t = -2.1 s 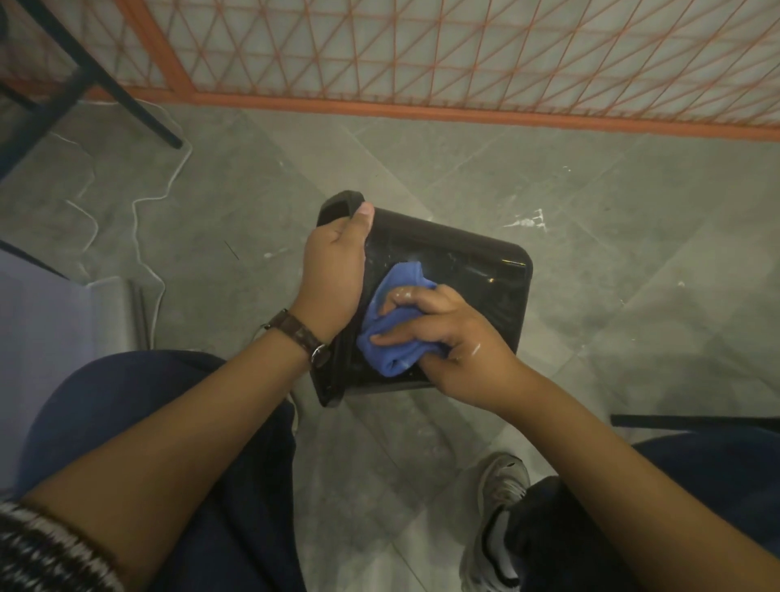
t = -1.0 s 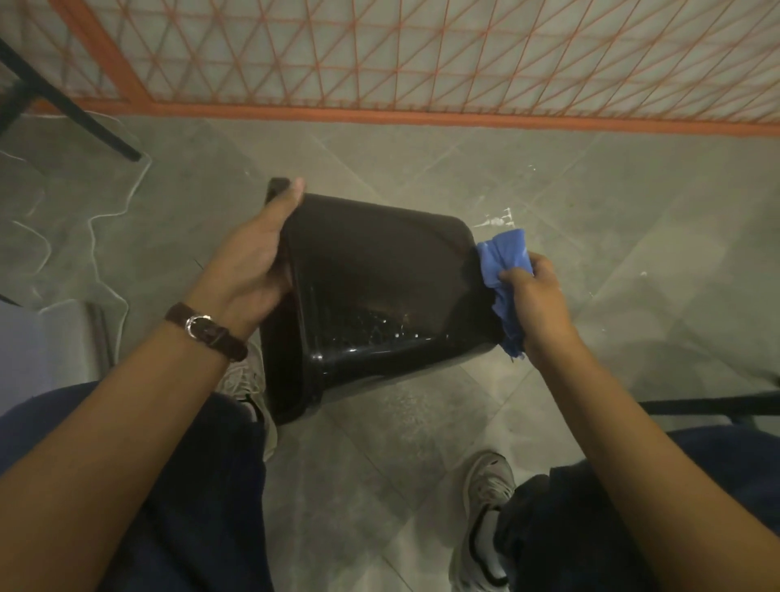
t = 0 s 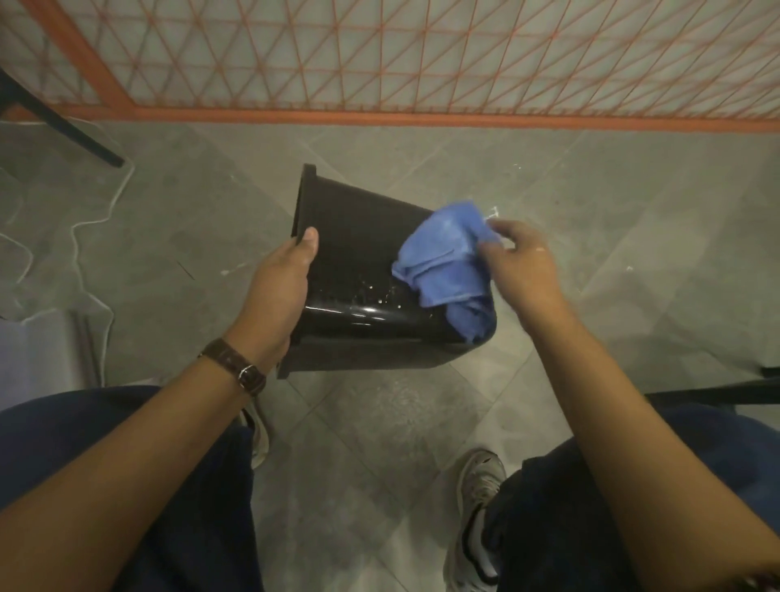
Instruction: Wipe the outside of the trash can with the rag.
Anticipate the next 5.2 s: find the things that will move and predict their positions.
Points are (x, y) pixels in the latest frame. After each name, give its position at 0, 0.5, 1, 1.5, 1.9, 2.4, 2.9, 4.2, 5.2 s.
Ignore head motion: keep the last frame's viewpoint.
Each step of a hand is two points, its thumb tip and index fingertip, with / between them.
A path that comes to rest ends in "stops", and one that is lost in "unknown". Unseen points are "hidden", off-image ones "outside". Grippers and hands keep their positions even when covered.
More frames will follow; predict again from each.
black plastic trash can: (384, 278) (373, 289) (341, 276) (343, 315) (348, 298) (362, 292) (368, 291) (384, 310) (372, 324)
blue rag: (448, 262) (467, 252) (414, 258) (411, 268) (431, 261) (393, 275) (375, 287) (360, 295) (368, 270)
left hand: (316, 226)/(338, 232) (323, 234)/(343, 237) (300, 221)/(318, 220) (287, 231)/(306, 234) (301, 228)/(317, 228) (319, 229)/(338, 237) (325, 230)/(340, 237) (315, 253)/(342, 250) (347, 238)/(379, 249)
right hand: (478, 238)/(472, 230) (448, 253)/(475, 230) (415, 284)/(417, 232) (407, 285)/(406, 247) (421, 274)/(426, 228) (403, 287)/(385, 246) (397, 298)/(364, 264) (374, 309)/(349, 271) (357, 297)/(370, 239)

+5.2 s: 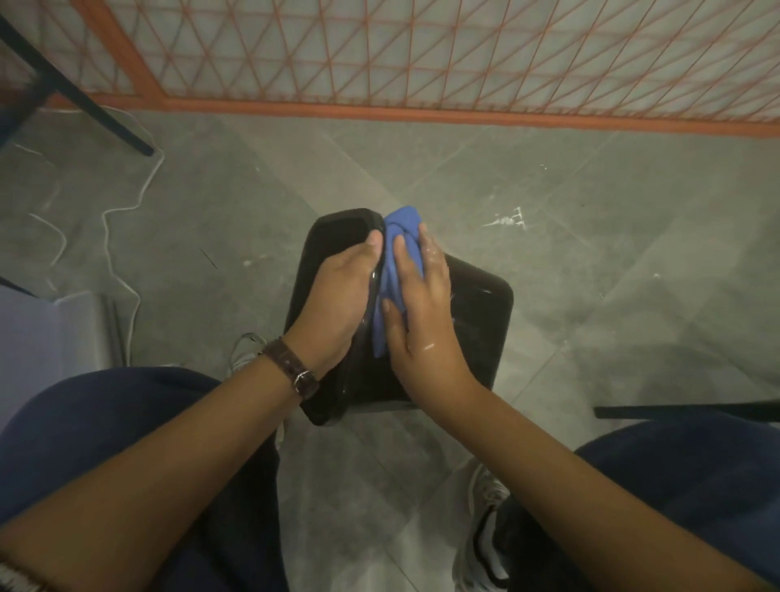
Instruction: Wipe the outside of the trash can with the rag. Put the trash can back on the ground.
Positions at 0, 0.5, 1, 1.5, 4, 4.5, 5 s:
black plastic trash can: (400, 320) (435, 306) (401, 288) (389, 297) (374, 282) stops
blue rag: (399, 266) (381, 290) (478, 260) (348, 288) hidden hidden (489, 321)
left hand: (379, 233)/(410, 245) (339, 213)/(363, 234) (313, 196)/(330, 217) (313, 200)/(328, 218) (432, 259)/(396, 238) (441, 255)/(403, 247) (405, 272)/(404, 264)
right hand: (386, 292)/(402, 235) (375, 330)/(353, 281) (459, 262)/(495, 216) (351, 327)/(329, 271) unknown

